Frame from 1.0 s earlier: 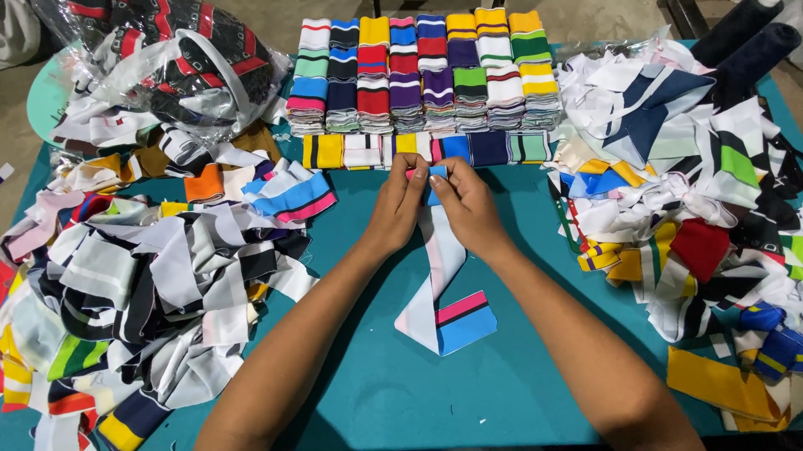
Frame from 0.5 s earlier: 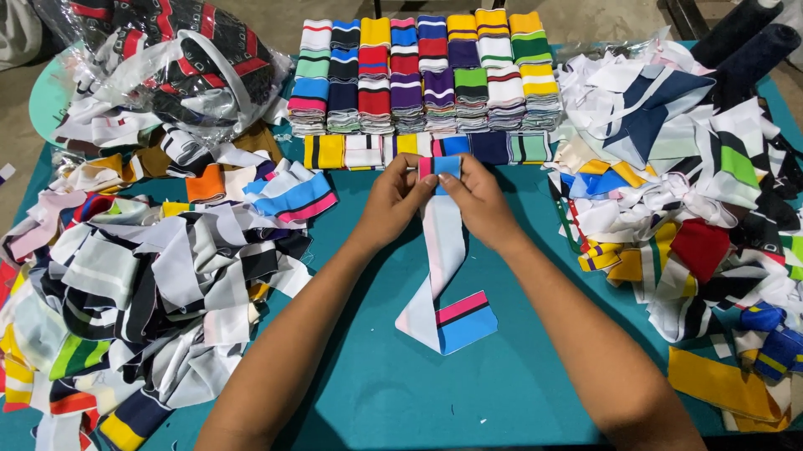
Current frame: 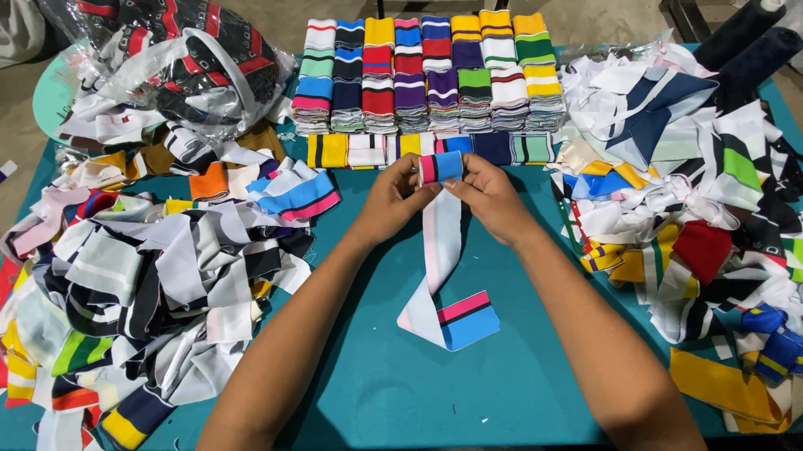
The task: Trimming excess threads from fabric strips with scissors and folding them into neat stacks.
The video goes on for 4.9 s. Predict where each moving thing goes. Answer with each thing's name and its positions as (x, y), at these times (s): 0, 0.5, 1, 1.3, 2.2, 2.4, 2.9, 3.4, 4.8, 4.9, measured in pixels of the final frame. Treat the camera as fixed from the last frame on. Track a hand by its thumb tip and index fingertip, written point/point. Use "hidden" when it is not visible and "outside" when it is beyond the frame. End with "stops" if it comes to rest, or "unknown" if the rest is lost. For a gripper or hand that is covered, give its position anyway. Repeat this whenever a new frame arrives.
white fabric strip with blue and pink ends: (440, 254) (433, 253) (432, 251) (432, 251) (432, 251) (432, 245) (470, 199) (506, 202) (449, 213) (448, 213)
left hand: (441, 185)/(439, 173) (433, 182)/(441, 171) (434, 176)/(437, 173) (429, 173)/(438, 173) (424, 177)/(439, 173) (439, 183)/(442, 171) (468, 215)/(472, 177) (441, 279)/(476, 277) (434, 172)/(436, 151) (427, 166)/(434, 160)
right hand: (441, 181)/(433, 171) (458, 174)/(439, 159) (449, 169)/(443, 162) (443, 174)/(434, 169) (463, 173)/(445, 167) (451, 175)/(441, 162) (492, 135)/(493, 131) (546, 98)/(550, 79) (450, 170)/(441, 169) (447, 168)/(438, 170)

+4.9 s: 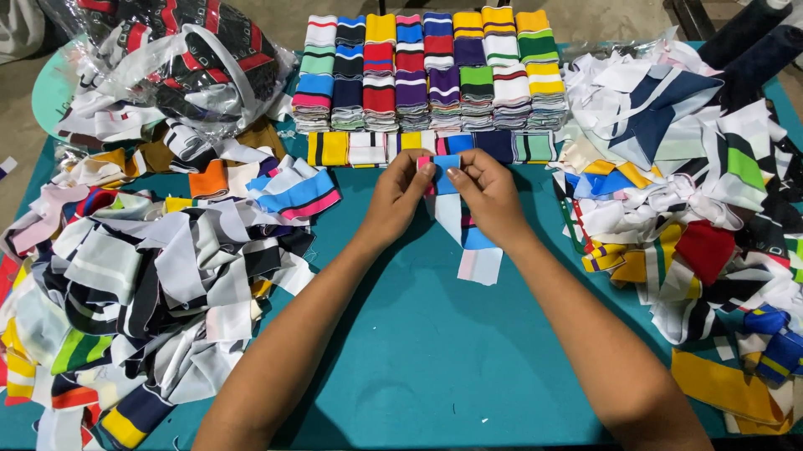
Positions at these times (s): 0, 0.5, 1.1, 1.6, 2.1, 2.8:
left hand: (429, 165)/(436, 159) (427, 170)/(439, 169) (437, 177)/(443, 172) (436, 181)/(442, 167) (425, 163)/(435, 162) (435, 172)/(438, 167)
right hand: (449, 167)/(440, 169) (447, 176)/(437, 174) (448, 174)/(439, 159) (465, 169)/(450, 155) (450, 173)/(443, 176) (443, 180)/(434, 165)

